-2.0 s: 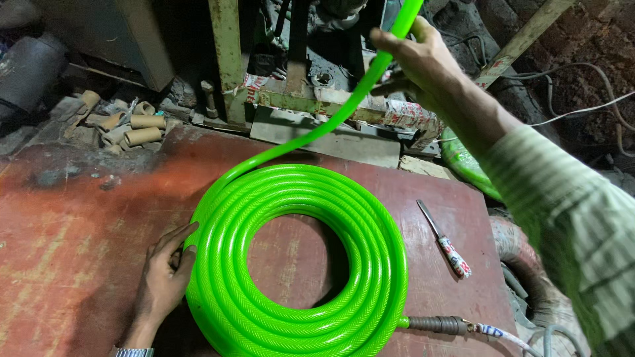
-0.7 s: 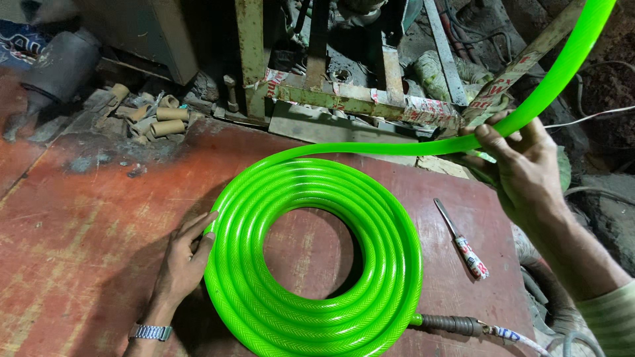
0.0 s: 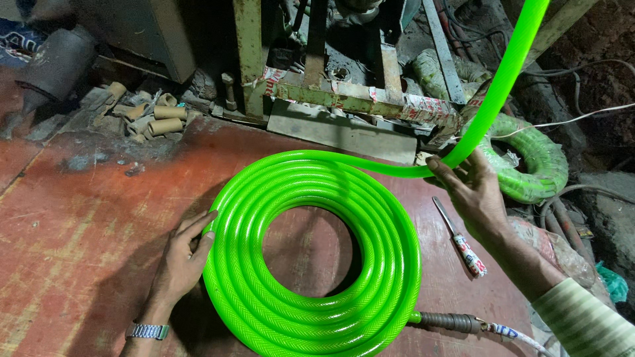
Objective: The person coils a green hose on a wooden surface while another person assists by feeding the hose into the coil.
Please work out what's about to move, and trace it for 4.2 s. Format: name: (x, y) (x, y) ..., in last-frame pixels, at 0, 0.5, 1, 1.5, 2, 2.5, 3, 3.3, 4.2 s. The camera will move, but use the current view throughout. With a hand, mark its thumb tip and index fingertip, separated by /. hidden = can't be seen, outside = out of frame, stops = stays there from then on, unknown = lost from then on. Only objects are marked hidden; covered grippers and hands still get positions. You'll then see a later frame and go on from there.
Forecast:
bright green coiled hose: (312, 180) (310, 182) (309, 183) (313, 182) (316, 183) (317, 181) (345, 194) (337, 190) (330, 188)
left hand: (209, 233)/(215, 212) (200, 232)/(208, 213) (213, 254)/(212, 228) (219, 279)/(206, 234) (223, 278)/(208, 233) (299, 220)/(283, 194) (421, 121)/(387, 95) (369, 136)/(360, 124) (318, 173)/(316, 157)
right hand: (434, 166)/(441, 154) (415, 182)/(424, 178) (414, 204)/(428, 187) (415, 220)/(420, 206) (408, 233)/(412, 222) (405, 241)/(404, 221) (403, 246)/(386, 230) (407, 252)/(392, 232) (413, 233)/(399, 227)

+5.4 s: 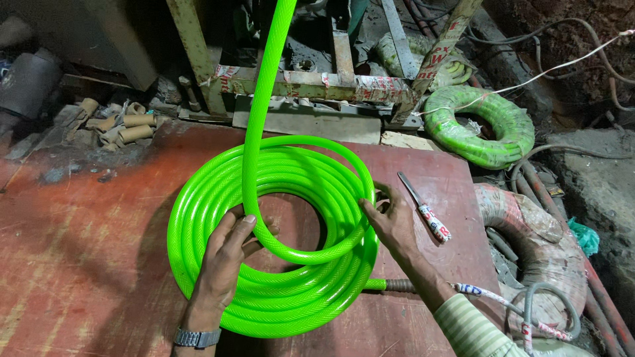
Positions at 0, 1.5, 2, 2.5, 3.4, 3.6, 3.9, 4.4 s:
left hand: (252, 218)/(259, 215) (251, 248)/(256, 243) (240, 237)/(248, 232) (230, 236)/(228, 227) (224, 266)/(223, 260) (222, 266)/(220, 260) (219, 270)/(216, 272) (217, 195)/(200, 173)
right hand: (362, 199)/(374, 183) (347, 229)/(357, 206) (316, 297)/(293, 273) (333, 302)/(315, 292) (324, 305)/(313, 303) (316, 310)/(309, 298) (264, 328)/(257, 304) (267, 327)/(255, 307)

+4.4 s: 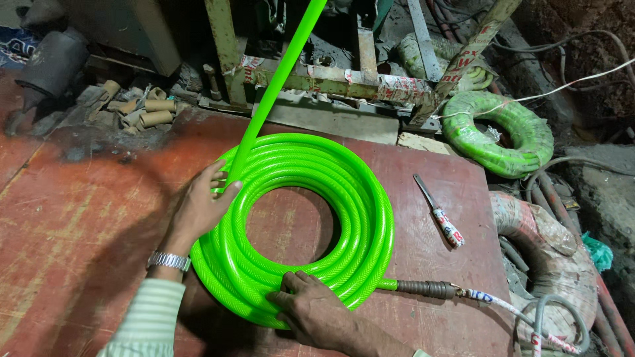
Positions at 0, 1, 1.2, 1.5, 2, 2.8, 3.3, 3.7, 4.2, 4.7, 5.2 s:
bright green coiled hose: (293, 162) (289, 163) (289, 162) (290, 161) (290, 160) (282, 155) stops
left hand: (236, 185)/(220, 162) (217, 200)/(212, 180) (211, 204)/(205, 187) (211, 207)/(203, 181) (211, 206)/(216, 179) (213, 211)/(223, 178) (210, 208)/(220, 180) (217, 209)/(225, 184) (213, 208)/(222, 183) stops
right hand: (279, 319)/(268, 298) (265, 322)/(257, 292) (263, 323)/(253, 290) (264, 327)/(252, 289) (274, 259)/(277, 245) outside (420, 48)/(431, 44) (466, 79)/(470, 71) (432, 109)/(439, 105) (404, 136)/(409, 132) (387, 156)/(399, 143)

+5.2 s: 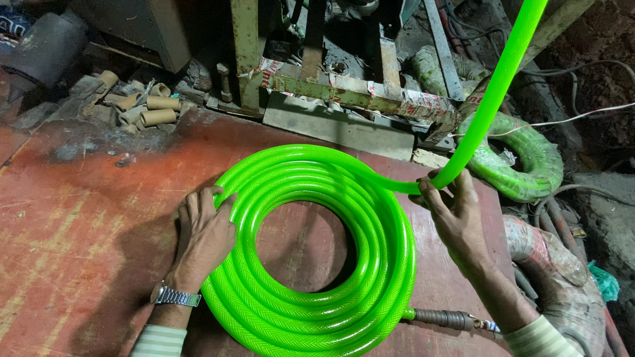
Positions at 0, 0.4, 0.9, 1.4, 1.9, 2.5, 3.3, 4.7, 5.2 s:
bright green coiled hose: (306, 175) (304, 174) (306, 174) (311, 175) (318, 177) (340, 187) (332, 181) (327, 182) (324, 181)
left hand: (224, 226)/(233, 198) (227, 226)/(234, 198) (220, 223)/(231, 198) (198, 225)/(214, 196) (318, 173)/(334, 155) (412, 146)/(383, 114) (322, 148)/(320, 147) (280, 145)/(273, 126) (281, 173)/(276, 161)
right hand: (424, 183)/(436, 169) (408, 203)/(420, 190) (396, 210)/(411, 198) (396, 219)/(410, 210) (384, 231)/(401, 222) (378, 240)/(378, 231) (351, 254)/(351, 229) (360, 282)/(339, 259) (362, 282)/(349, 260)

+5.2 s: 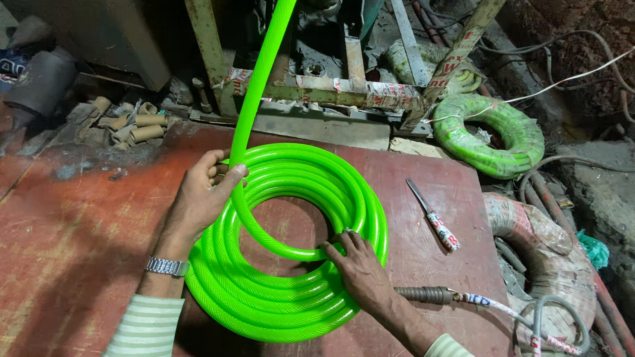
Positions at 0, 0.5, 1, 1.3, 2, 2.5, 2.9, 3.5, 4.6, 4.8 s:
left hand: (242, 167)/(239, 157) (248, 192)/(246, 178) (242, 206)/(242, 198) (237, 213)/(237, 208) (239, 244)/(237, 236) (233, 261)/(227, 253) (232, 263)/(228, 261) (232, 260)/(204, 240) (220, 201)/(212, 187) (218, 201)/(211, 186)
right hand: (337, 263)/(323, 244) (360, 273)/(338, 254) (327, 293)/(309, 267) (319, 289)/(303, 270) (333, 303)/(318, 289) (332, 302)/(316, 294) (331, 302)/(317, 296) (296, 312)/(294, 296) (262, 315)/(255, 297) (263, 312)/(257, 296)

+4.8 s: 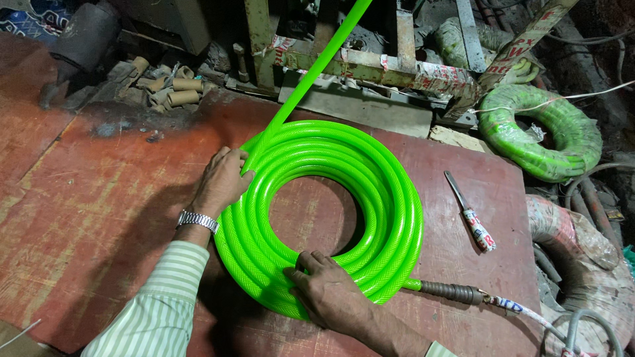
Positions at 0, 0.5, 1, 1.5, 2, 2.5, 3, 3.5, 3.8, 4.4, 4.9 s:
left hand: (250, 173)/(244, 157) (266, 181)/(279, 161) (247, 177)/(260, 158) (249, 178)/(272, 163) (250, 177)/(269, 159) (254, 177)/(270, 160) (255, 178)/(270, 160) (254, 183)/(268, 162) (254, 183)/(268, 162) (231, 167)/(246, 145) (252, 186)/(266, 168)
right hand: (291, 288)/(286, 271) (313, 139)/(331, 139) outside (483, 38)/(491, 32) (496, 86)/(503, 82) (497, 122)/(498, 119) (454, 154)/(461, 141) (455, 173)/(464, 164) (434, 183)/(441, 175) (408, 201)/(422, 196) (394, 218)/(411, 209)

